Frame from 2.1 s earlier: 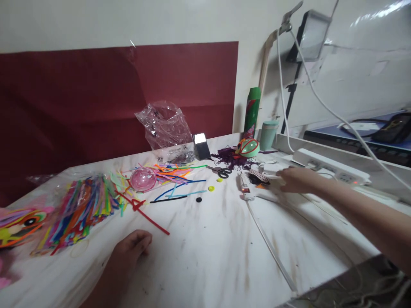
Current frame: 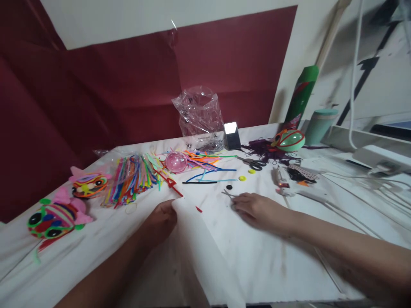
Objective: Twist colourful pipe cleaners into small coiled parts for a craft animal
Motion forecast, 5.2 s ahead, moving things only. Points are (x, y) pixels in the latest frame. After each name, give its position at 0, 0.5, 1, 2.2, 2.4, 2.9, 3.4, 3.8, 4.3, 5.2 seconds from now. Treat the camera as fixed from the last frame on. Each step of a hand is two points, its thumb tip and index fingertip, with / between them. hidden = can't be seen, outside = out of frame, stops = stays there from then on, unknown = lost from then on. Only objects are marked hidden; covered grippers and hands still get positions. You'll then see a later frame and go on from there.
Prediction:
white paper sheet: (204, 248) (227, 245) (238, 269) (232, 267) (232, 267) (232, 267) (217, 256) (207, 227) (196, 234) (207, 262)
small silver scissors: (233, 197) (236, 195) (231, 190) (245, 187) stops
black pipe cleaner coil: (229, 187) (229, 187) (229, 187) (229, 187) (229, 187) (229, 187) (229, 187) (229, 187) (235, 185) (243, 183)
left hand: (186, 215)/(193, 213) (193, 213)/(197, 211) (209, 268)/(217, 235) (188, 199)/(191, 197) (191, 202)/(193, 203) (196, 224)/(197, 216) (195, 204)/(197, 200) (192, 199)/(190, 193) (184, 194)/(178, 194) (212, 246)/(219, 232)

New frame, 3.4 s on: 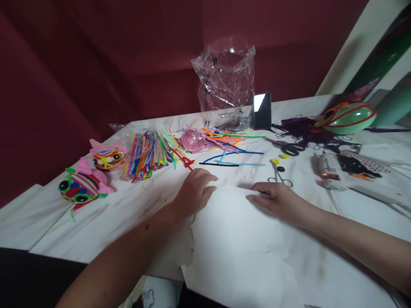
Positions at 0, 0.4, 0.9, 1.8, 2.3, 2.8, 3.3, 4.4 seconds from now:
white paper sheet: (238, 244) (228, 213) (216, 220) (232, 252) stops
black pipe cleaner coil: (281, 169) (281, 169) (279, 169) (275, 169) (244, 199) (236, 208) stops
left hand: (214, 187)/(216, 183) (210, 181)/(207, 174) (202, 175)/(195, 174) (233, 233)/(242, 219) (239, 218)/(229, 207) (237, 218)/(227, 207) (238, 218)/(226, 207) (237, 213)/(236, 206)
right hand: (249, 196)/(252, 201) (257, 181)/(258, 187) (279, 163)/(276, 168) (273, 169)/(277, 173) (250, 201)/(245, 202) (242, 210)/(238, 212) (243, 209)/(234, 208) (248, 197)/(243, 200)

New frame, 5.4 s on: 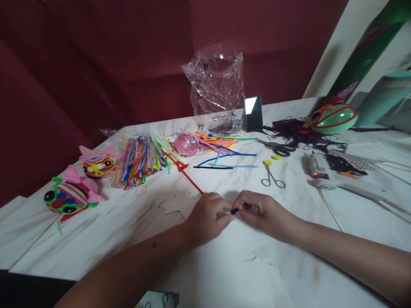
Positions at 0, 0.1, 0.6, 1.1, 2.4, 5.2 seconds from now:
black pipe cleaner coil: (234, 211) (234, 210) (236, 214) (234, 208) (235, 224) (240, 240)
left hand: (232, 216)/(232, 213) (231, 213)/(232, 214) (230, 215)/(229, 218) (231, 208)/(229, 212) (234, 228)/(232, 230) (234, 242)/(235, 243)
right hand: (240, 211)/(237, 214) (237, 212)/(238, 215) (235, 209)/(238, 216) (235, 205)/(238, 215) (236, 212)/(241, 222) unknown

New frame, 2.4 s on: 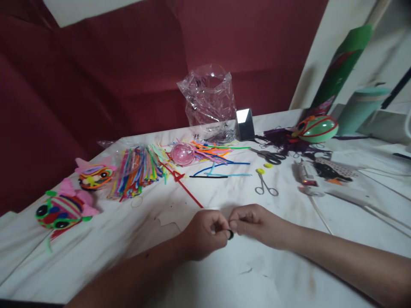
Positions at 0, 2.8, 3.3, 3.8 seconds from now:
black pipe cleaner coil: (230, 234) (236, 252) stops
left hand: (229, 239)/(227, 241) (230, 254)/(231, 255) stops

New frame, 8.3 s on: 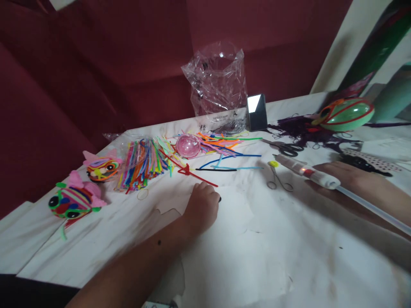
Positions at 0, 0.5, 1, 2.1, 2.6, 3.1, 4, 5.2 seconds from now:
white paper sheet: (231, 255) (231, 255) (231, 255) (231, 255) (231, 255) (231, 255) (218, 250) (218, 259)
black pipe cleaner coil: (220, 199) (217, 200) (217, 200) (217, 200) (217, 200) (217, 200) (216, 205) (209, 217)
white hot glue gun: (307, 173) (317, 169) (329, 175) (320, 160) stops
left hand: (216, 200)/(217, 205) (209, 197)/(217, 194) (216, 210)/(220, 207) (224, 227)/(225, 207) (195, 191)/(198, 182) (197, 196)/(202, 191) (209, 209)/(208, 197) (208, 217)/(214, 210)
right hand: (310, 184)/(309, 176) (324, 180)/(325, 177) (346, 184)/(340, 182) (338, 168)/(337, 166) (244, 201)/(232, 199) (223, 203)/(215, 201) (225, 202)/(226, 203) (221, 217)/(220, 221)

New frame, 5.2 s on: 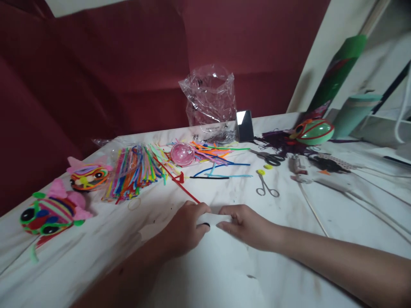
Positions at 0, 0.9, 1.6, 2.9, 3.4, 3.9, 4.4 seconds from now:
white paper sheet: (215, 269) (215, 257) stops
black pipe cleaner coil: (205, 225) (213, 212) stops
left hand: (205, 225)/(211, 217) (186, 180)/(187, 184) (201, 199)/(202, 202) (206, 211)/(207, 217) (206, 214)/(207, 219) (207, 215)/(207, 220) (197, 204)/(197, 209)
right hand: (219, 223)/(217, 228) (227, 222)/(224, 230) (244, 175)/(238, 175) (249, 163)/(249, 167) (213, 172)/(211, 172) (204, 171)/(202, 173) (178, 173)/(184, 173)

